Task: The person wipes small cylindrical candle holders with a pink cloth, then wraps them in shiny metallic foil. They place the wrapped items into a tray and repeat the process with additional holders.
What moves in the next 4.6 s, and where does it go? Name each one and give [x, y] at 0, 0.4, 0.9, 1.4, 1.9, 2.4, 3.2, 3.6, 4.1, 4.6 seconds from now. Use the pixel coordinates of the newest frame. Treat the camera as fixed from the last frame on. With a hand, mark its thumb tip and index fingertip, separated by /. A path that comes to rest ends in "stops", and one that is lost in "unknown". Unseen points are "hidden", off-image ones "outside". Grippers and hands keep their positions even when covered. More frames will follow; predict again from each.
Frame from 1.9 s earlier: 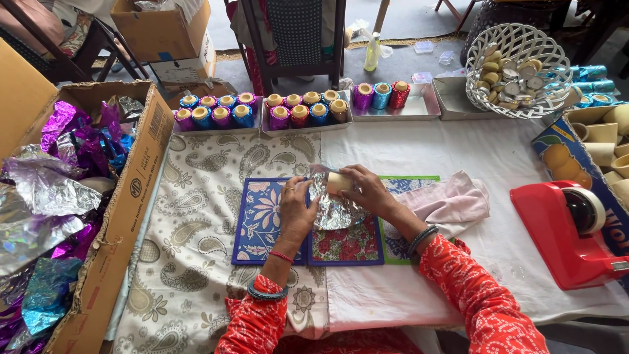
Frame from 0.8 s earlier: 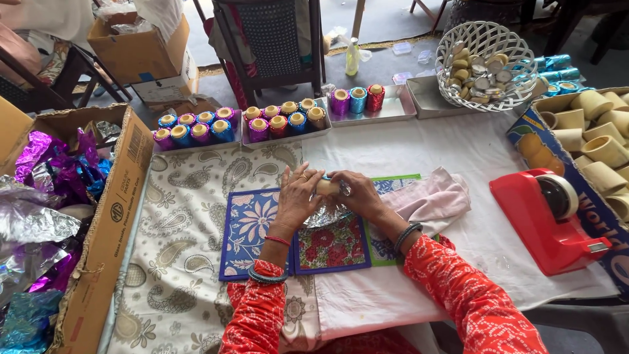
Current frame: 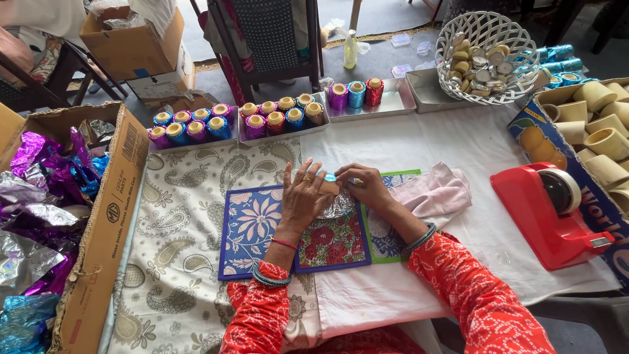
left hand: [331, 196]/[325, 171] [341, 196]/[323, 180] [341, 191]/[312, 192] [340, 201]/[328, 170] [332, 193]/[325, 178] [313, 182]/[308, 173] [329, 199]/[320, 186] [329, 203]/[321, 187] [329, 202]/[323, 189] [320, 209]/[322, 187]
right hand: [339, 183]/[337, 180] [337, 182]/[336, 178] [338, 182]/[337, 179] [341, 189]/[340, 184] [332, 180]/[333, 168] [331, 190]/[329, 179] [339, 207]/[334, 198] [339, 212]/[333, 202] [336, 203]/[335, 198] [337, 197]/[337, 193]

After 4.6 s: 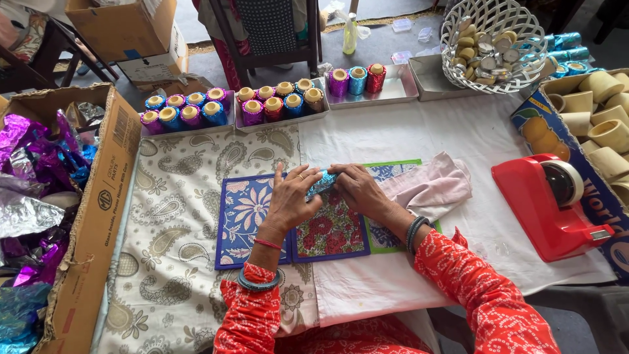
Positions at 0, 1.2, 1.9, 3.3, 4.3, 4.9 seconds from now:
cream cylindrical candle holder: [322, 183] [321, 181] [324, 180] [304, 167] [323, 175] [321, 182]
blue and silver foil sheet: [322, 183] [321, 181] [324, 180] [300, 164] [324, 171] [321, 180]
left hand: [317, 197]/[320, 175] [329, 189]/[316, 162] [327, 188]/[321, 166] [293, 164]/[306, 165] [329, 189]/[320, 169] [331, 196]/[315, 168]
right hand: [336, 186]/[336, 181] [316, 182]/[322, 175] [333, 177]/[332, 170] [343, 165]/[336, 154] [338, 173]/[336, 165] [334, 179]/[330, 178]

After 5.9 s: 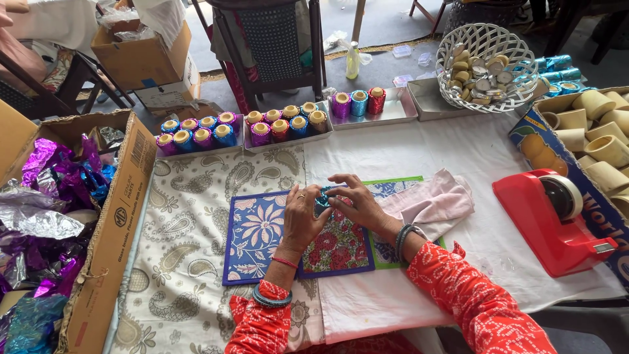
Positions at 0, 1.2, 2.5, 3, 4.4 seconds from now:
left hand: [333, 209]/[321, 195] [324, 203]/[321, 201] [334, 208]/[326, 201] [320, 195]/[316, 192] [321, 193]/[323, 191]
right hand: [329, 203]/[327, 195] [337, 203]/[329, 199] [343, 206]/[329, 199] [346, 197]/[335, 182] [341, 201]/[334, 197]

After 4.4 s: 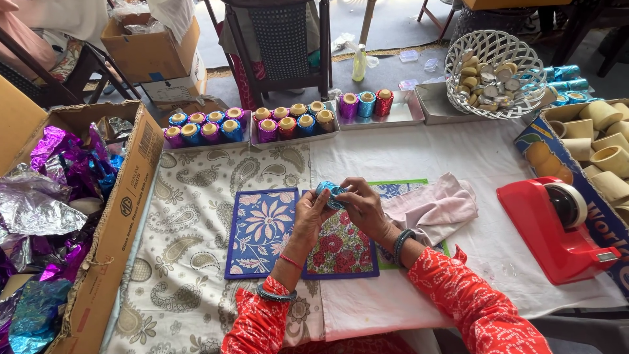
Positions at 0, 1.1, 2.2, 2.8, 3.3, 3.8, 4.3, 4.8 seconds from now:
left hand: [325, 192]/[327, 190] [331, 197]/[329, 195] [339, 203]/[334, 194] [331, 197]/[333, 193] [337, 200]/[334, 187] [336, 199]/[332, 187] [336, 199]/[333, 185] [337, 201]/[321, 175]
right hand: [344, 200]/[338, 195] [337, 207]/[341, 201] [342, 202]/[342, 195] [341, 198]/[336, 183] [344, 194]/[338, 184] [343, 194]/[337, 187] [345, 188]/[339, 185] [346, 189]/[344, 171]

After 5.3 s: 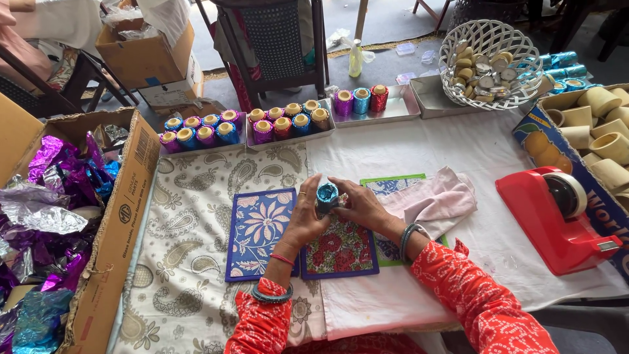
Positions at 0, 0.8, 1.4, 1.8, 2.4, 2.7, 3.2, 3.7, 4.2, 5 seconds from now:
left hand: [332, 214]/[321, 174] [335, 211]/[328, 193] [335, 211]/[327, 193] [332, 205]/[324, 182] [332, 203]/[327, 191] [332, 203]/[327, 189] [327, 205]/[321, 184] stops
right hand: [333, 211]/[329, 175] [336, 209]/[333, 194] [333, 208]/[333, 199] [329, 205]/[335, 196] [334, 202]/[336, 192] [333, 203]/[333, 190] [335, 202]/[335, 189] [339, 198]/[339, 187] [334, 201]/[333, 187] [331, 204]/[332, 188]

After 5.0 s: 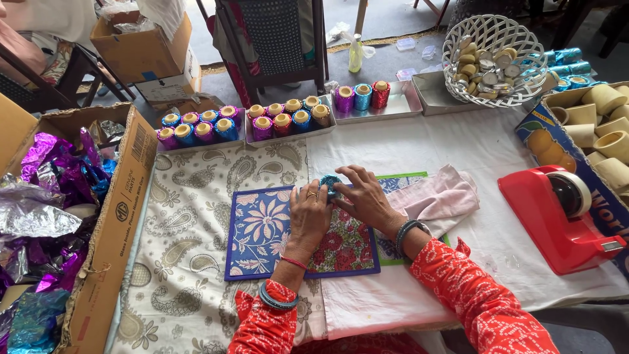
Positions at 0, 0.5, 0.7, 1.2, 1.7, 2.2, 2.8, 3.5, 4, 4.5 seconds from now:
small round tan tealight candle: hidden [368, 197] [367, 195] [337, 181] [333, 180] [333, 181] [332, 183] [333, 182] [335, 188] [337, 185]
left hand: [333, 204]/[324, 184] [335, 207]/[321, 178] [343, 208]/[315, 174] [340, 202]/[319, 179] [341, 202]/[321, 179] [340, 202]/[320, 179] [339, 203]/[320, 180] [335, 203]/[319, 178] [323, 196]/[322, 184] [334, 200]/[324, 181]
right hand: [333, 202]/[334, 186] [360, 182]/[361, 176] [362, 204]/[360, 189] [336, 191]/[334, 172] [330, 192]/[332, 177] [330, 193]/[330, 178] [338, 185]/[336, 174] [340, 190]/[336, 163] [331, 208]/[333, 164] [338, 206]/[332, 167]

